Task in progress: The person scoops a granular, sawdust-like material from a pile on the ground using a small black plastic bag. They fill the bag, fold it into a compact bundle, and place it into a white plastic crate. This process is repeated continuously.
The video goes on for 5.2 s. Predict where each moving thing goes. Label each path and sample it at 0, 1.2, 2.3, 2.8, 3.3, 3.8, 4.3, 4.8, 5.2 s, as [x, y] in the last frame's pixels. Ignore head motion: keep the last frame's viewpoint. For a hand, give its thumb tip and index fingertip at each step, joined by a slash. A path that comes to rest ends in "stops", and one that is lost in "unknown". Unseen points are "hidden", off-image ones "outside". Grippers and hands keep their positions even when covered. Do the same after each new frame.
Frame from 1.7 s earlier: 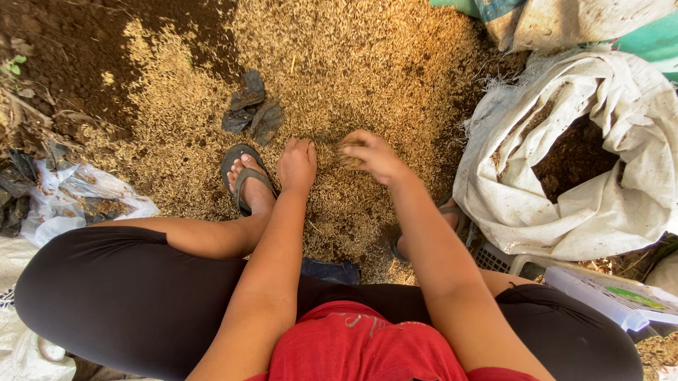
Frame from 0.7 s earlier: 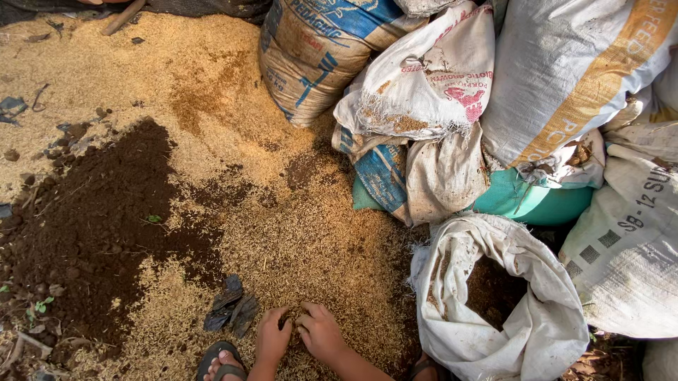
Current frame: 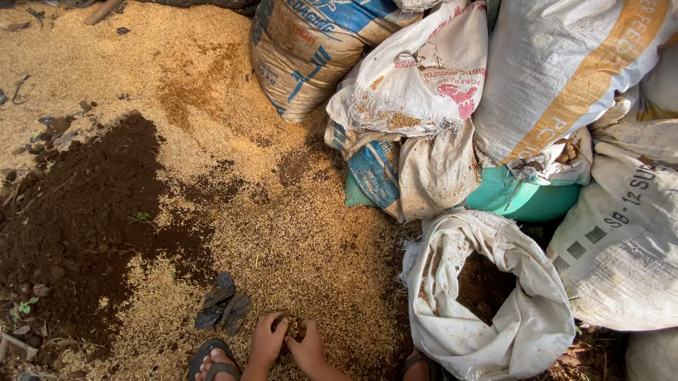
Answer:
small black plastic bag filled with husks: [288, 329] [282, 325] [278, 328] [282, 334] [283, 331] [280, 329] [281, 318] stops
left hand: [284, 319]/[279, 315] [278, 317]/[269, 315] [274, 322]/[267, 319] [283, 329]/[283, 313] [279, 320]/[283, 314] [274, 330]/[266, 321] [271, 318]/[268, 313] [272, 314]/[271, 306] [273, 318]/[266, 309]
right hand: [286, 336]/[300, 322] [288, 332]/[293, 314] [289, 341]/[289, 324] [288, 344]/[285, 334] [300, 323]/[305, 307] [345, 328]/[348, 324] [296, 309]/[293, 306] [285, 324]/[282, 320] [285, 314]/[288, 312]

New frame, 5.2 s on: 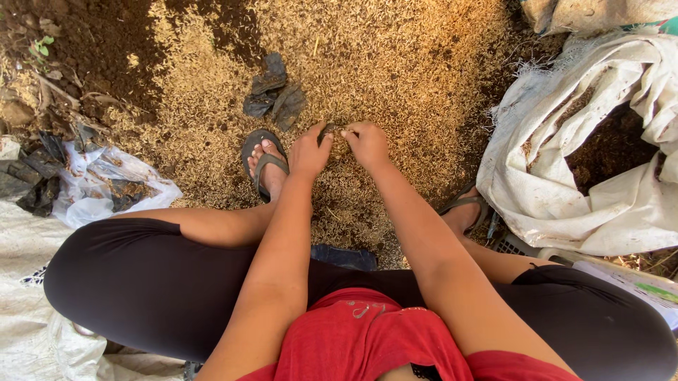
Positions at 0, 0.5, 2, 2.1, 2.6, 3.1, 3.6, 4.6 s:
small black plastic bag filled with husks: [334, 139] [333, 138] hidden outside outside outside outside outside
left hand: [329, 135]/[322, 122] [325, 135]/[316, 129] [371, 148]/[361, 120] [375, 153]/[366, 127] [370, 169]/[363, 149] [356, 171]/[349, 152] stops
right hand: [343, 133]/[347, 132] [334, 145]/[341, 135] outside outside outside outside outside outside

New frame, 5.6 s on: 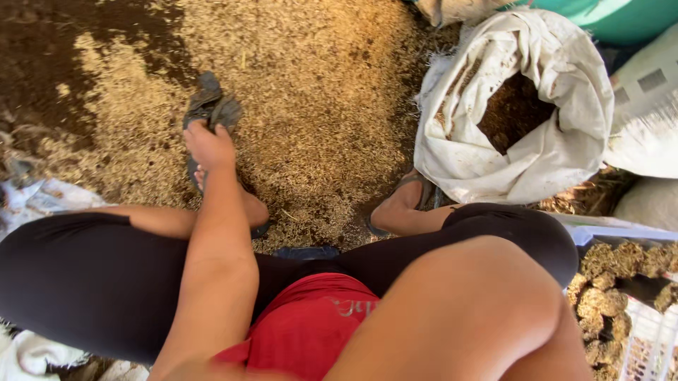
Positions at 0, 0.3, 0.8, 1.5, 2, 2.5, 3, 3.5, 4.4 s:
small black plastic bag: [226, 112] [227, 113] [203, 95] [307, 88] [321, 91] [331, 108] [337, 119] [325, 128] [333, 111]
bunch of crumpled black plastic bags: [203, 99] [203, 97] [186, 80] [218, 88] [205, 109] stops
left hand: [220, 127]/[206, 124] [221, 126]/[212, 120] [187, 97]/[185, 106] [221, 99]/[220, 105] [315, 131]/[301, 110] [309, 117]/[303, 116] [314, 131]/[315, 120] [313, 116]/[314, 111] [319, 124]/[315, 105]
right hand: [288, 249]/[283, 201] [201, 242]/[193, 204] [368, 136]/[383, 119] [322, 98]/[326, 94] [335, 97]/[333, 94] [344, 123]/[350, 94] [363, 126]/[364, 96] [330, 151]/[327, 128] [329, 136]/[330, 131]

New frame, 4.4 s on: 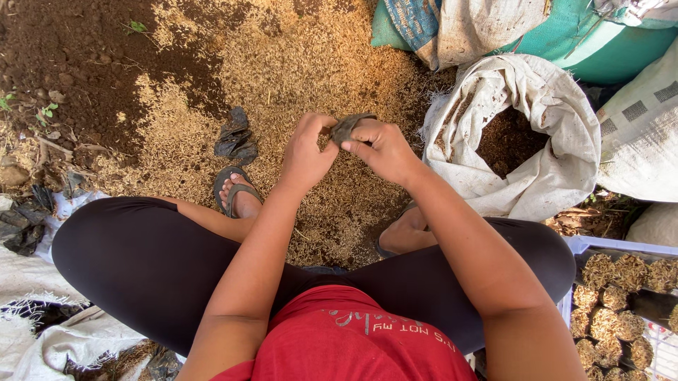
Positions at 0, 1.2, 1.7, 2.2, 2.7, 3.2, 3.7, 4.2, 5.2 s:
small black plastic bag: [349, 129] [349, 133] [341, 148] [350, 133] [351, 140] [303, 157] [297, 148] [295, 152] [297, 155]
left hand: [336, 141]/[334, 125] [329, 130]/[334, 131] [326, 129]/[327, 126] [335, 139]/[330, 130] [329, 134]/[329, 129] [287, 149]/[285, 144] [299, 151]/[297, 147] [294, 158]/[289, 146] [288, 163]/[289, 154]
right hand: [344, 146]/[345, 144] [341, 154]/[344, 146] [353, 178]/[354, 177] [348, 139]/[352, 149] [338, 161]/[344, 152] [300, 166]/[297, 168] [397, 93]/[402, 87] [367, 128]/[371, 129] [339, 137]/[339, 135]

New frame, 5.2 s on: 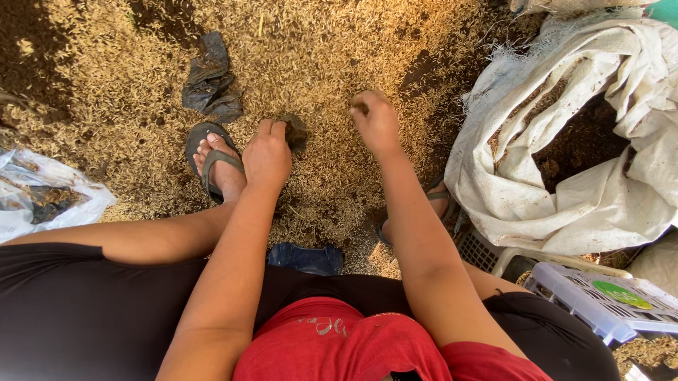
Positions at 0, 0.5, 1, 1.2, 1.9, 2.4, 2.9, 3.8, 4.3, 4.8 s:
small black plastic bag: [291, 131] [291, 133] [292, 136] [291, 139] [286, 123] [286, 115] [314, 128] stops
left hand: [279, 141]/[280, 128] [282, 140]/[282, 124] [282, 145]/[286, 121] [283, 145]/[286, 121] [273, 133]/[271, 103] [274, 125]/[273, 97] [300, 136]/[303, 110] [304, 127]/[309, 116] [304, 130]/[309, 114] [311, 121]/[312, 118]
right hand: [351, 108]/[351, 104] [354, 102]/[357, 102] [358, 115]/[373, 102] [343, 122]/[346, 112] [306, 136]/[305, 128] [346, 118]/[329, 100] [363, 103]/[365, 87] [347, 108]/[344, 94] [315, 137]/[309, 131] [324, 136]/[321, 129]

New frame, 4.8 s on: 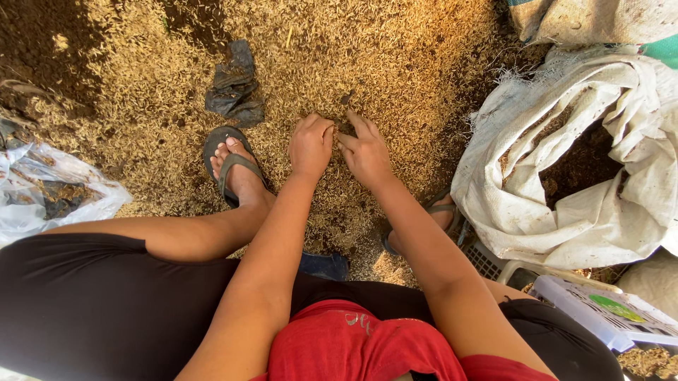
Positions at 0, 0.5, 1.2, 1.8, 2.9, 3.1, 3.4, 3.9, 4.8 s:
left hand: [331, 127]/[332, 124] [328, 125]/[328, 118] [331, 127]/[330, 122] [334, 122]/[329, 117] [329, 131]/[323, 123] [328, 130]/[327, 121] [331, 128]/[333, 127] [325, 129]/[321, 123] [321, 134]/[317, 124]
right hand: [343, 143]/[341, 136] [364, 95]/[360, 94] [354, 141]/[351, 127] [338, 142]/[357, 131] [343, 142]/[353, 129] [341, 148]/[344, 136] [339, 149]/[337, 135] [380, 144]/[388, 130] [337, 142]/[334, 136]

